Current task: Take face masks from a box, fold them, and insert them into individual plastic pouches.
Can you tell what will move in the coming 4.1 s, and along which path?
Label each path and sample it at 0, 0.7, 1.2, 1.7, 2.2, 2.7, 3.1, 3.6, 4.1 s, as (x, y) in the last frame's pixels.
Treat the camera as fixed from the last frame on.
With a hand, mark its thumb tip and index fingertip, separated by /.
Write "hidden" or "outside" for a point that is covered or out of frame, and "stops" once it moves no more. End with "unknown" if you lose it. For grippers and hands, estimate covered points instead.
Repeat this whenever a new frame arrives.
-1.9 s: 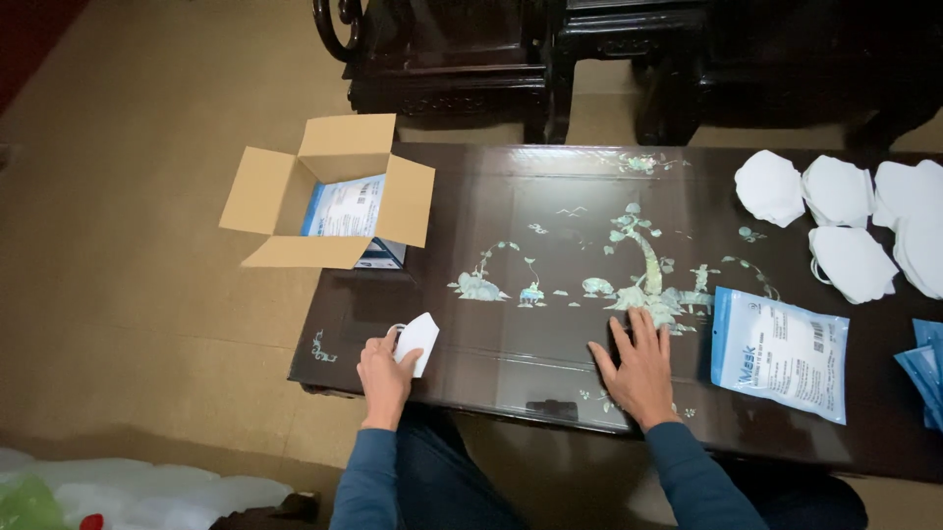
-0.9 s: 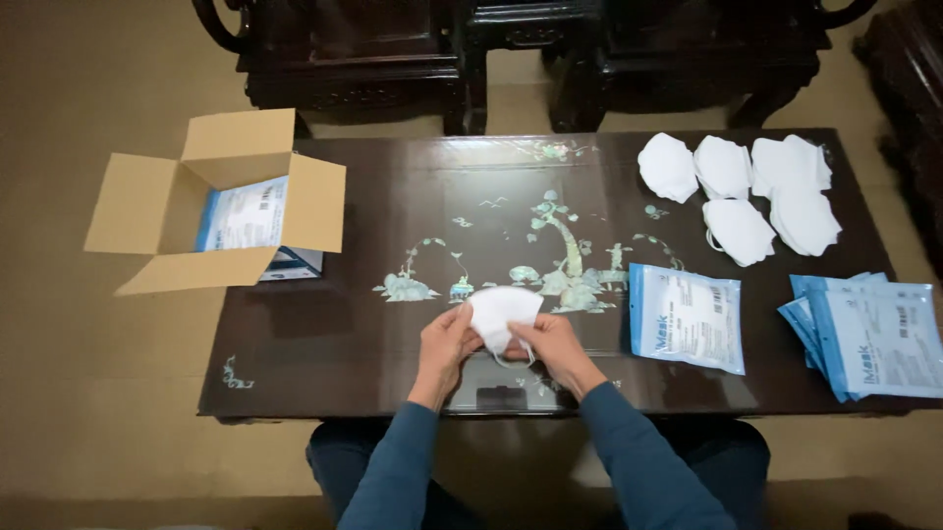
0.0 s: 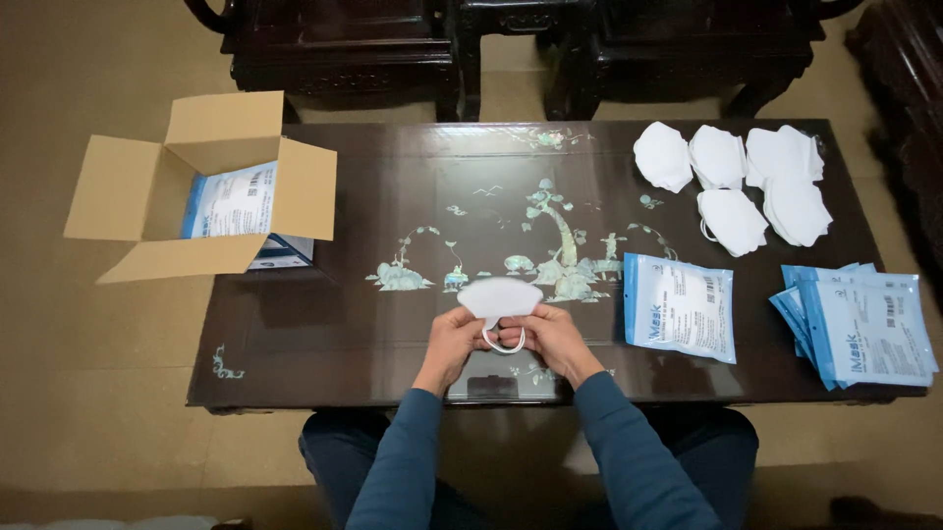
white folded face mask: (500, 299) (502, 340) (500, 318) (479, 325) (483, 333) (509, 341) (515, 339) (503, 329) (464, 320)
blue and white plastic pouch: (679, 306) (679, 306) (679, 306) (679, 306) (586, 311) (571, 309) (568, 311) (553, 318) (516, 326)
left hand: (488, 322)/(491, 315) (490, 320)/(489, 312) (502, 315)/(493, 314) (496, 313)/(486, 322) (495, 320)/(487, 325) (517, 331)/(510, 335) (525, 330)/(518, 334) (535, 318)/(535, 329) (496, 319)/(497, 318)
right hand: (513, 318)/(508, 312) (507, 324)/(507, 316) (522, 307)/(516, 309) (620, 295)/(640, 286) (542, 339)/(560, 314) (540, 331)/(545, 329) (533, 338)/(539, 338) (520, 350)/(523, 348) (549, 308)/(562, 298)

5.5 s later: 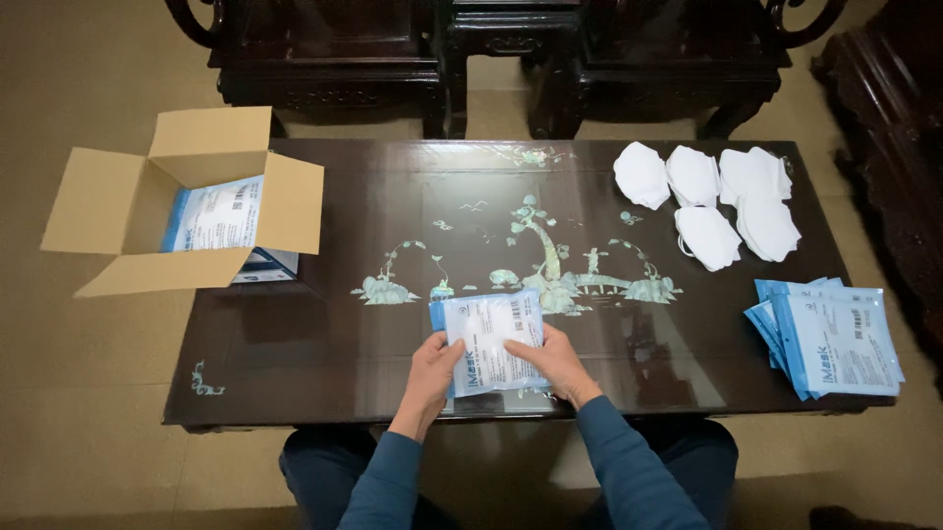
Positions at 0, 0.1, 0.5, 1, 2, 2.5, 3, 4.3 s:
blue and white plastic pouch: (489, 343) (489, 343) (487, 340) (483, 336) (486, 327) (498, 336) (498, 349) (135, 177)
left hand: (464, 341)/(465, 336) (465, 344)/(468, 337) (468, 348)/(445, 332) (483, 354)/(464, 323) (493, 353)/(480, 317) (479, 345)/(448, 319) (444, 325)/(470, 307) (124, 211)/(109, 206)
right hand: (501, 344)/(511, 334) (499, 347)/(510, 336) (497, 347)/(524, 322) (487, 369)/(490, 335) (501, 356)/(502, 327) (532, 342)/(558, 313) (521, 360)/(519, 332) (524, 333)/(541, 312)

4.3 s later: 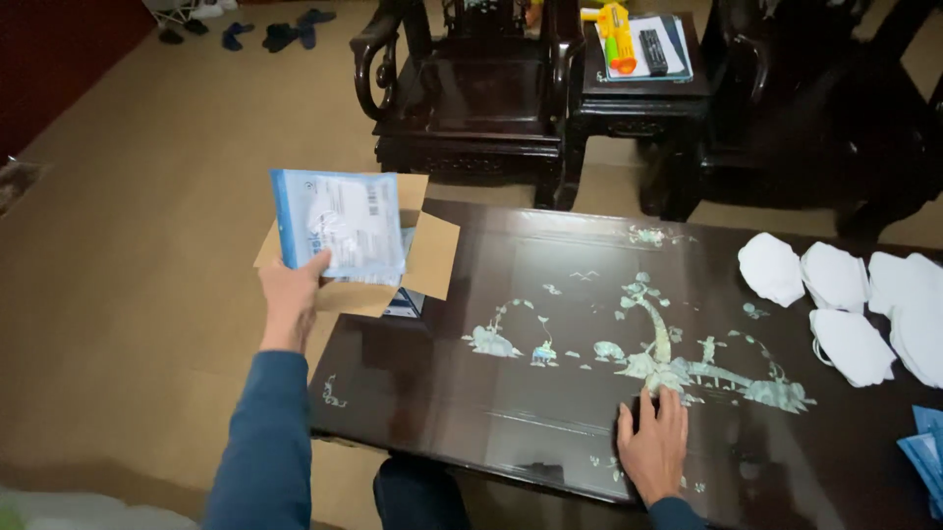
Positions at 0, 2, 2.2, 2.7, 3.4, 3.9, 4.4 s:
blue and white plastic pouch: (339, 225) hidden (368, 247) stops
stack of white face masks: (771, 268) (771, 268) (771, 268) (771, 268) (765, 261) (763, 264) (626, 308)
left hand: (328, 250)/(316, 244) (447, 287)/(455, 259) (447, 306)/(453, 279) (537, 375)/(519, 347) (536, 379)/(519, 352) (538, 379)/(520, 352) (542, 367)/(521, 341)
right hand: (624, 412)/(644, 394) (617, 402)/(635, 386) (619, 401)/(638, 384) (620, 400)/(640, 384) (769, 261)/(792, 298) (761, 265)/(783, 287) (630, 321)/(645, 320)

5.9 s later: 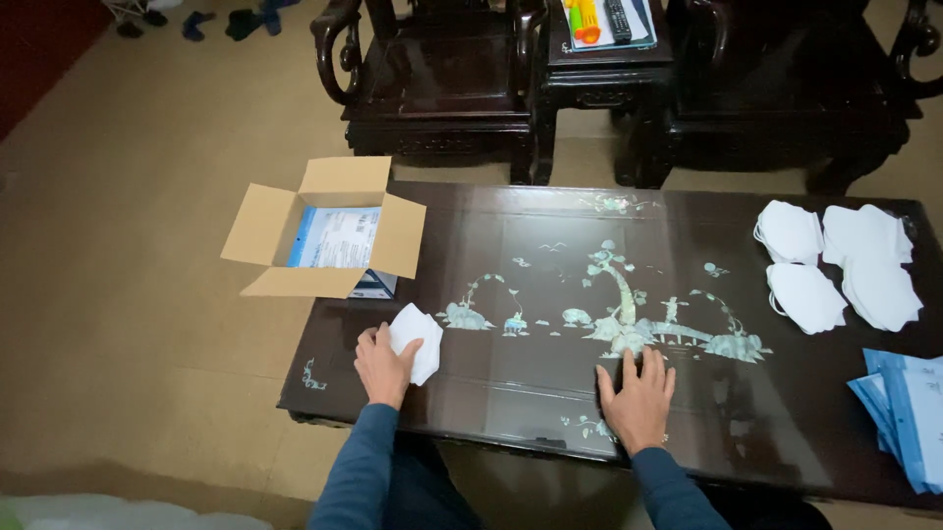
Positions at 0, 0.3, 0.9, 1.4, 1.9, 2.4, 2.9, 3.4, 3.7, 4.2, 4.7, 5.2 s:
white folded face mask: hidden hidden (473, 343) (563, 367) (546, 354) (569, 348) (572, 345) (569, 381) (562, 384) (501, 378) (494, 359) (494, 359)
blue and white plastic pouch: (918, 420) (918, 420) (918, 420) (918, 420) (918, 420) (918, 420) (918, 420) (918, 420) (918, 420) (918, 420) (918, 420) outside
left hand: (418, 341)/(383, 324) (417, 345)/(383, 326) (469, 346)/(480, 345) (557, 368)/(551, 369) (536, 349)/(535, 348) (555, 353)/(555, 356) (562, 363)/(556, 359) (549, 370)/(555, 365) (546, 351)/(549, 348) (508, 353)/(514, 348) (526, 384)/(523, 349) (525, 385)/(523, 353)
right hand: (601, 373)/(626, 353) (600, 372)/(625, 353) (606, 366)/(631, 346) (564, 377)/(564, 339) (573, 368)/(591, 352) (576, 358)/(576, 363) (579, 368)/(579, 367) (612, 345)/(584, 353) (572, 368)/(573, 365) (575, 366)/(576, 362) (929, 433)/outside outside

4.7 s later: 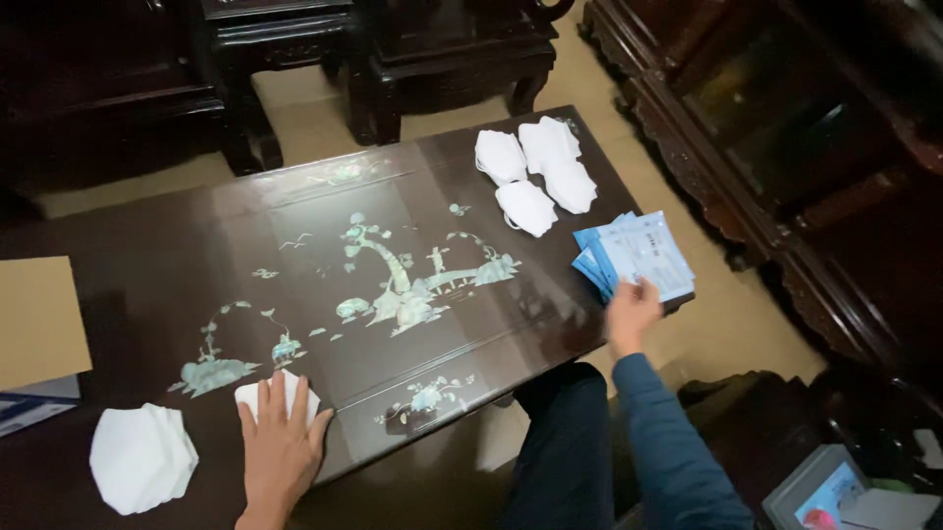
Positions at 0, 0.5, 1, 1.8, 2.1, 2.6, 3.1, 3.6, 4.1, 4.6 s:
white folded face mask: (276, 397) (276, 397) (276, 397) (276, 397) (276, 397) (276, 397) (311, 397) (327, 415) (345, 416) (360, 388)
blue and white plastic pouch: (644, 259) (641, 259) (568, 271) (402, 347) (404, 341) stops
left hand: (323, 413)/(303, 379) (323, 415)/(304, 383) (324, 416)/(303, 385) (329, 414)/(314, 389) (369, 405)/(373, 372) (374, 401)/(377, 371) (317, 397)/(275, 400) (336, 411)/(304, 388) (337, 400)/(341, 397) (352, 372)/(350, 374)
right hand: (622, 281)/(634, 284) (652, 286)/(658, 296) (589, 303)/(589, 309) (394, 388)/(401, 363) (384, 383)/(390, 364) (388, 376)/(389, 368) (384, 383)/(382, 368) (338, 401)/(337, 374) (361, 386)/(365, 376) (390, 377)/(398, 380)

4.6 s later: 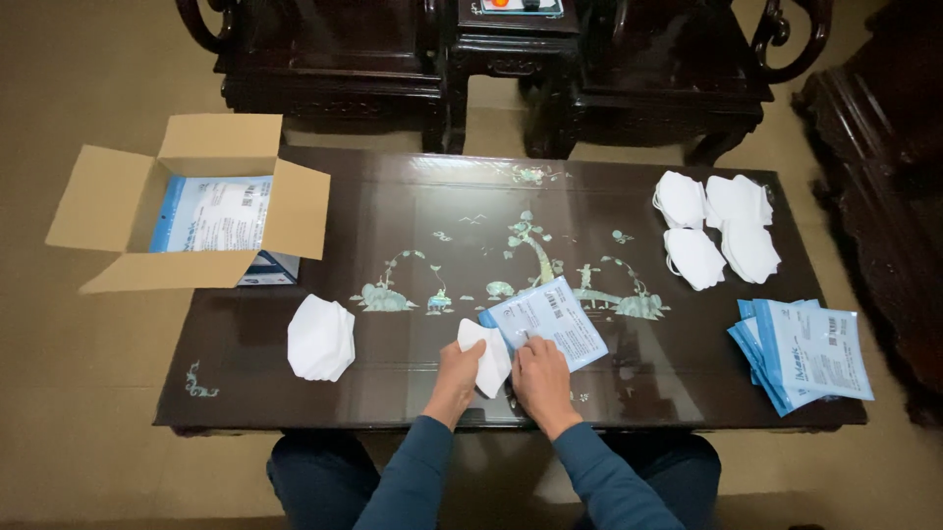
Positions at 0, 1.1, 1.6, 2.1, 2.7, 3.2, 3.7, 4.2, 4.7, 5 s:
blue and white plastic pouch: (544, 328) hidden hidden hidden (504, 335) (505, 336) (493, 321) (516, 319) (520, 318) (537, 313)

